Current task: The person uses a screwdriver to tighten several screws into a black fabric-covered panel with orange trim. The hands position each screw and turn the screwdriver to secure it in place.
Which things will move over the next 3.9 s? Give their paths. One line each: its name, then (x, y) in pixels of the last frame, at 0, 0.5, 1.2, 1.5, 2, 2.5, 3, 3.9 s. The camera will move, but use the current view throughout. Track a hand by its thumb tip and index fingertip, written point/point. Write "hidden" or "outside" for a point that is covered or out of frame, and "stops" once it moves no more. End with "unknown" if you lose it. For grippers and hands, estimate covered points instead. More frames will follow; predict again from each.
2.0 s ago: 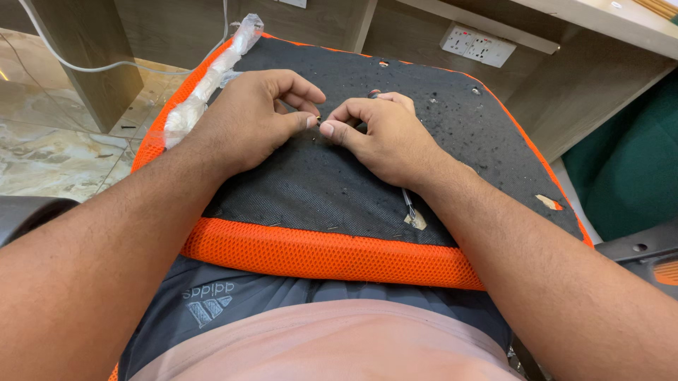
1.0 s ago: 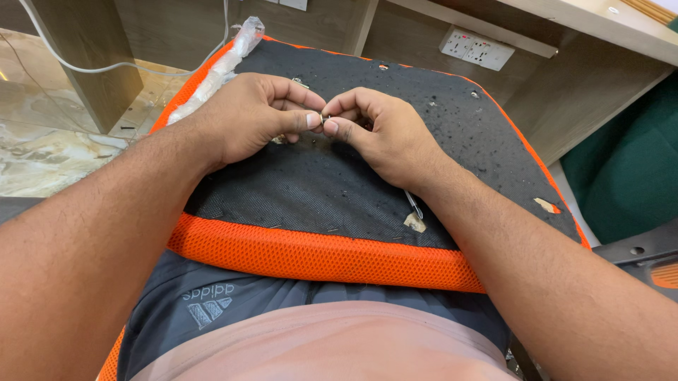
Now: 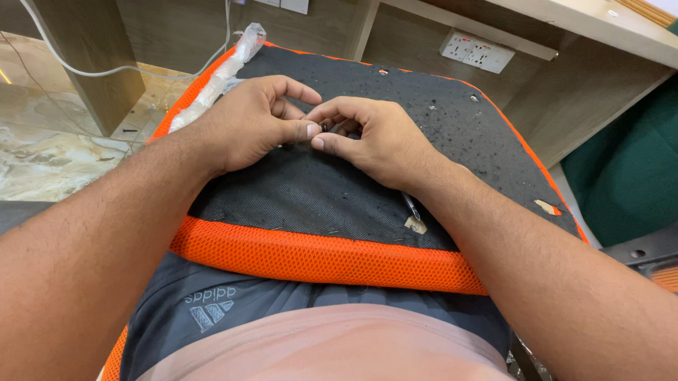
red and black screwdriver: (390, 150) (390, 150) (390, 150) (390, 150) (379, 149) (370, 147) (363, 146) (366, 118)
metal screw with washer: (321, 127) (312, 123) (289, 134) (278, 132) (278, 132) hidden hidden (282, 140)
left hand: (313, 128)/(313, 105) (307, 117)/(312, 104) (278, 153)/(273, 143) (280, 153)/(263, 147) (274, 143)/(266, 140) (279, 140)/(273, 132) (275, 141)/(275, 138) (291, 131)/(274, 134)
right hand: (318, 144)/(312, 125) (318, 132)/(316, 120) (304, 140)/(298, 134) (288, 136)/(286, 131) (282, 139)/(286, 130) (289, 135)/(287, 131) (329, 137)/(366, 103) (348, 82)/(347, 87)

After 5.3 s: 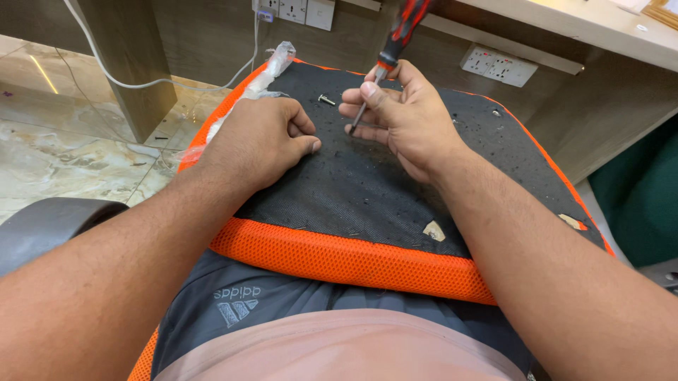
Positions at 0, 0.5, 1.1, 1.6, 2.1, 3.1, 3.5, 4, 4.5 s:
red and black screwdriver: (383, 68) (330, 70) (331, 77) (325, 78) (319, 77) (310, 72) (324, 70) stops
left hand: (316, 146)/(305, 136) (312, 152)/(298, 147) (308, 149)/(296, 120) (307, 145)/(291, 107) (309, 147)/(288, 148) (305, 142)/(294, 139) (308, 143)/(292, 133) stops
right hand: (367, 84)/(368, 78) (319, 87)/(318, 81) (318, 92)/(319, 88) (316, 97)/(301, 87) (310, 104)/(308, 103) (312, 100)/(301, 98) (314, 96)/(302, 87) (311, 99)/(298, 101) (314, 96)/(306, 100)

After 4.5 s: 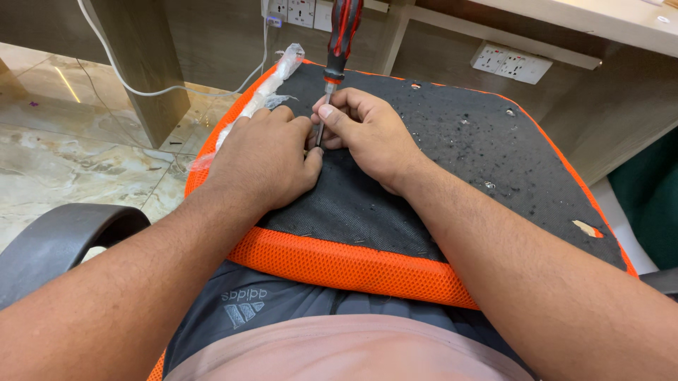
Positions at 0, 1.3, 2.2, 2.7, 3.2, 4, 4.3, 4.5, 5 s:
black fabric seat panel with orange trim: (400, 187) (400, 187) (400, 187) (400, 187) (374, 178) (363, 182) (369, 179) stops
red and black screwdriver: (331, 85) (330, 87) (338, 89) (401, 68) (511, 74) (461, 96) (450, 94) (452, 95) (467, 91)
dark metal screw: (404, 139) (404, 139) (404, 139) (404, 139) (404, 139) (396, 147) (388, 140) (389, 135) (386, 130)
left hand: (314, 153)/(301, 142) (313, 154)/(300, 144) (312, 154)/(299, 143) (311, 155)/(306, 153) (364, 146)/(362, 129) (386, 142)/(383, 140) (401, 156)/(382, 144) (395, 147)/(385, 135) (381, 144)/(373, 138)
right hand: (323, 107)/(315, 110) (321, 114)/(309, 112) (328, 113)/(315, 117) (379, 84)/(375, 87) (480, 76)/(472, 83) (439, 102)/(427, 108) (429, 102)/(417, 108) (430, 103)/(418, 110) (446, 98)/(438, 94)

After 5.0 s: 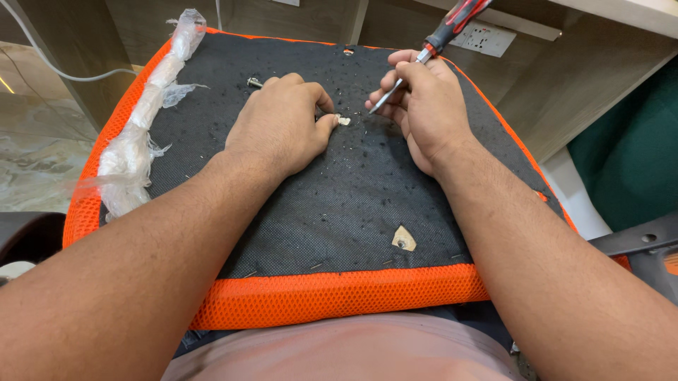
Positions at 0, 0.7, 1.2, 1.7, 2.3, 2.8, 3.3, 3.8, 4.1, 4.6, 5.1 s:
black fabric seat panel with orange trim: (320, 164) (320, 164) (320, 164) (320, 164) (337, 165) (343, 171) (331, 168) (328, 163) stops
red and black screwdriver: (426, 54) (382, 93) (359, 115) (351, 106) (354, 105) (350, 97) (354, 105) (358, 102) (354, 97) (346, 98) (348, 100)
silver screw: (255, 84) (255, 84) (255, 84) (255, 84) (255, 84) (255, 84) hidden hidden hidden hidden (242, 26)
dark metal screw: (332, 106) (323, 97) (327, 99) (341, 102) (348, 102) (327, 82) (315, 71) (321, 64) (315, 60) (309, 61) (311, 68)
left hand: (333, 121)/(325, 115) (321, 99)/(312, 95) (328, 107)/(337, 99) (306, 81)/(288, 37) (200, 91)/(155, 52) (209, 97)/(184, 65) (295, 94)/(275, 70) (287, 82)/(281, 72) (295, 85)/(286, 72) (292, 92)/(284, 81) (283, 90)/(278, 83)
right hand: (403, 64)/(393, 59) (382, 98)/(389, 80) (333, 120)/(339, 101) (345, 108)/(347, 105) (354, 111)/(348, 113) (328, 92)/(334, 91) (315, 82)/(322, 89) (319, 78)/(321, 82) (316, 73)/(319, 79) (313, 75)/(312, 74) (316, 81)/(314, 81)

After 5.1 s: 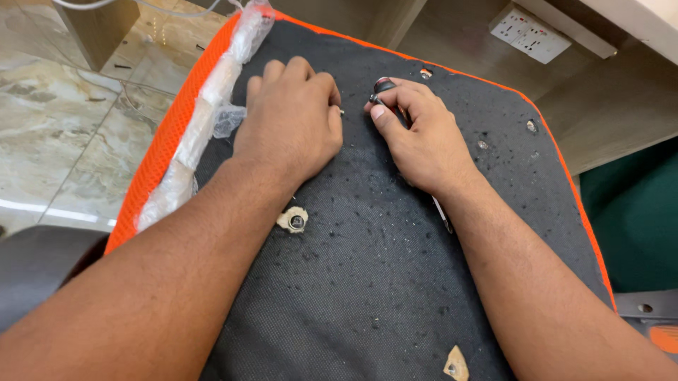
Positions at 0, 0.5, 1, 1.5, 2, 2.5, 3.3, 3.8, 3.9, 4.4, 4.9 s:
red and black screwdriver: (410, 142) (423, 149) (426, 154) (449, 156) (436, 153) (436, 153) (436, 153) (436, 153) (438, 151) (421, 130) (408, 100)
silver screw: (339, 111) (338, 110) (337, 109) (332, 106) (328, 102) (333, 98) (330, 95) (329, 94) hidden hidden hidden
dark metal screw: (375, 99) (382, 106) (386, 116) (409, 95) (336, 100) (329, 114) (332, 115) (334, 115) (347, 111) hidden hidden
left hand: (336, 113)/(331, 103) (341, 109)/(326, 107) (336, 109)/(325, 98) (333, 106)/(328, 107) (327, 108)/(323, 102) (312, 95)/(314, 92) (318, 103)/(311, 105) (329, 108)/(326, 99) (337, 119)/(342, 102) (404, 130)/(390, 126) (408, 133)/(383, 153)
right hand: (376, 112)/(372, 108) (385, 119)/(381, 126) (387, 127)/(380, 127) (411, 99)/(412, 91) (343, 111)/(340, 103) (347, 120)/(335, 107) (331, 125)/(328, 114) (381, 111)/(401, 63) (387, 111)/(407, 52) (435, 65)/(461, 34) (434, 53)/(435, 36)

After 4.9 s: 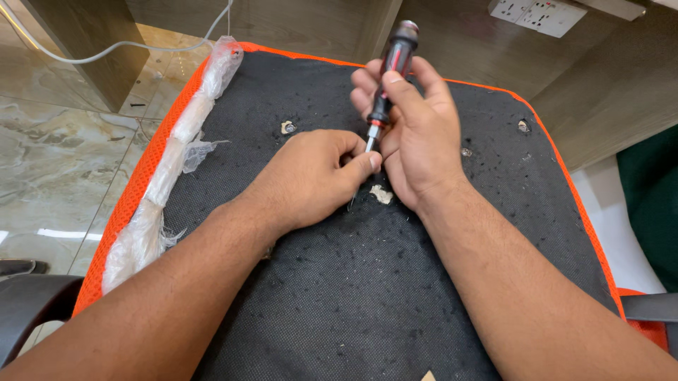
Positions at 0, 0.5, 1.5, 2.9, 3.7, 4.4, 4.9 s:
red and black screwdriver: (376, 126) (395, 100) (383, 76) (303, 72) (303, 70) (297, 68) (294, 70)
left hand: (376, 161)/(356, 181) (361, 146)/(355, 149) (327, 145)/(315, 134) (291, 128)/(278, 132) (299, 132)/(282, 132) (296, 108)/(294, 108) (302, 108)/(284, 110)
right hand: (396, 77)/(401, 57) (402, 71)/(394, 58) (354, 103)/(348, 87) (299, 89)/(286, 80) (302, 88)/(293, 84) (297, 91)/(287, 82) (294, 92)/(282, 79)

